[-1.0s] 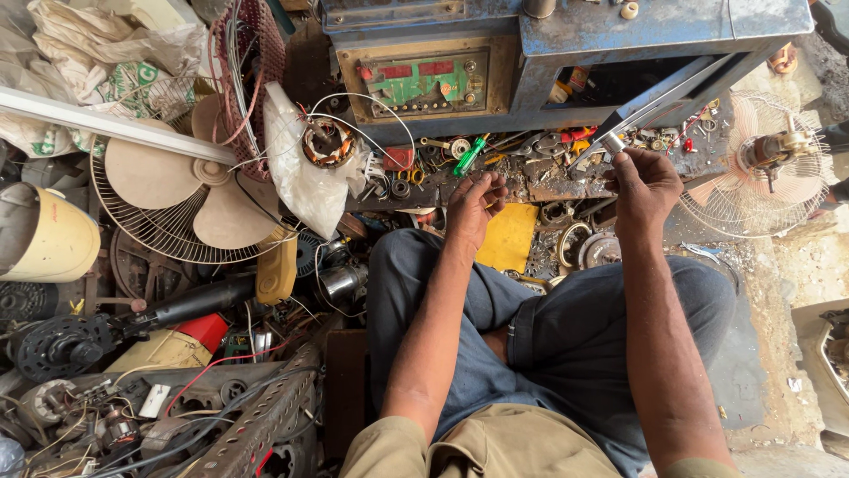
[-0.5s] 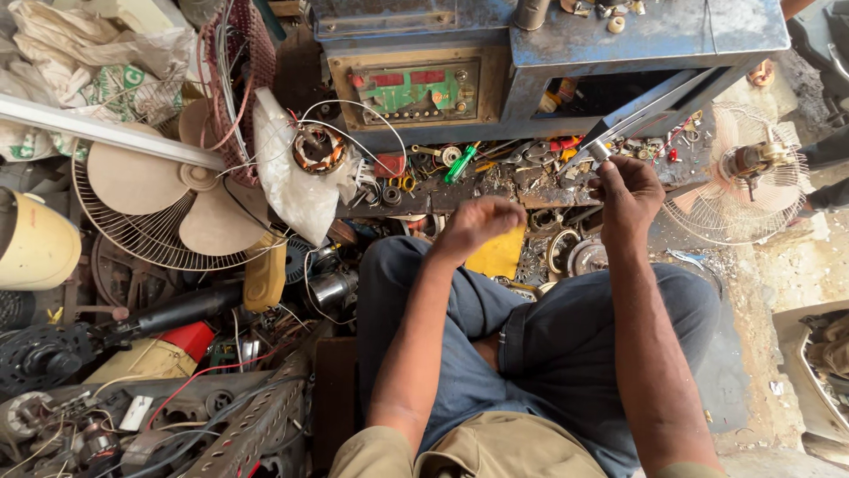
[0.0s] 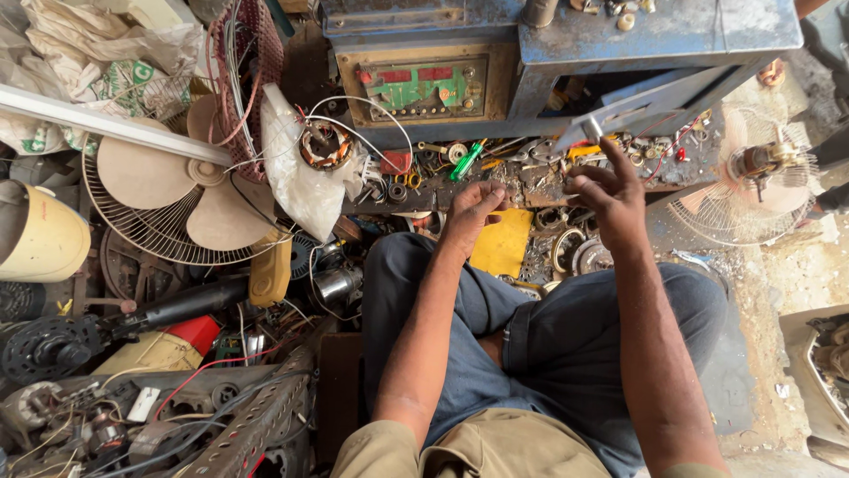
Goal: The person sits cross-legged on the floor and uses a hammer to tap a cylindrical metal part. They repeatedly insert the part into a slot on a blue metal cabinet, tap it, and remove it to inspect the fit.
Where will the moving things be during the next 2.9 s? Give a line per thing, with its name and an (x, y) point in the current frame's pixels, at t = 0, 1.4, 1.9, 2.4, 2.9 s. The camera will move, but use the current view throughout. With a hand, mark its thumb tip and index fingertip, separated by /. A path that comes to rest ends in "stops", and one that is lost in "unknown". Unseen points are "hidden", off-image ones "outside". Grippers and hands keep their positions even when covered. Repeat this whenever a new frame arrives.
left hand: (501, 193)/(503, 192) (500, 194)/(501, 193) (503, 195)/(504, 194) (501, 196)/(502, 196) (527, 223)/(529, 202)
right hand: (579, 181)/(607, 139) (550, 185)/(596, 134) (549, 185)/(596, 131) (554, 159)/(596, 113) (694, 159)/(614, 120)

